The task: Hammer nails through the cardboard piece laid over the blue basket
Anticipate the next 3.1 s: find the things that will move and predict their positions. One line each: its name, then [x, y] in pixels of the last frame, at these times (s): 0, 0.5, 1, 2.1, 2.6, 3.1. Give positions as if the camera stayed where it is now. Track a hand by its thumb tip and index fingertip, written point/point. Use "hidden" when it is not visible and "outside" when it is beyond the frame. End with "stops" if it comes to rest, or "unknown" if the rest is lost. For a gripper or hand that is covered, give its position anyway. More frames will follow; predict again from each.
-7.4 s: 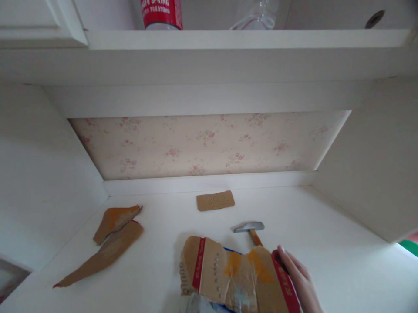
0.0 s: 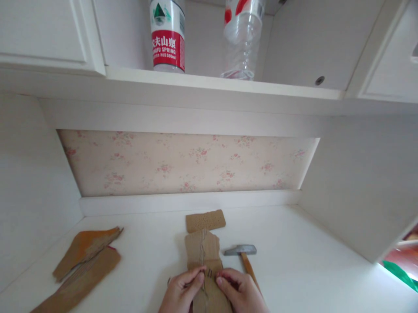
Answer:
large torn cardboard piece with red tape: [206, 271] [208, 293] [209, 293] [211, 285] [214, 294] [216, 290]
left hand: [203, 274]/[208, 271] [206, 276]/[210, 275] [203, 277]/[209, 272] [196, 275]/[206, 264] [195, 289]/[203, 298] [193, 276]/[204, 273]
right hand: [215, 277]/[213, 286] [215, 278]/[210, 281] [218, 277]/[214, 280] [221, 272]/[217, 275] [222, 271]/[217, 279] [226, 266]/[221, 272]

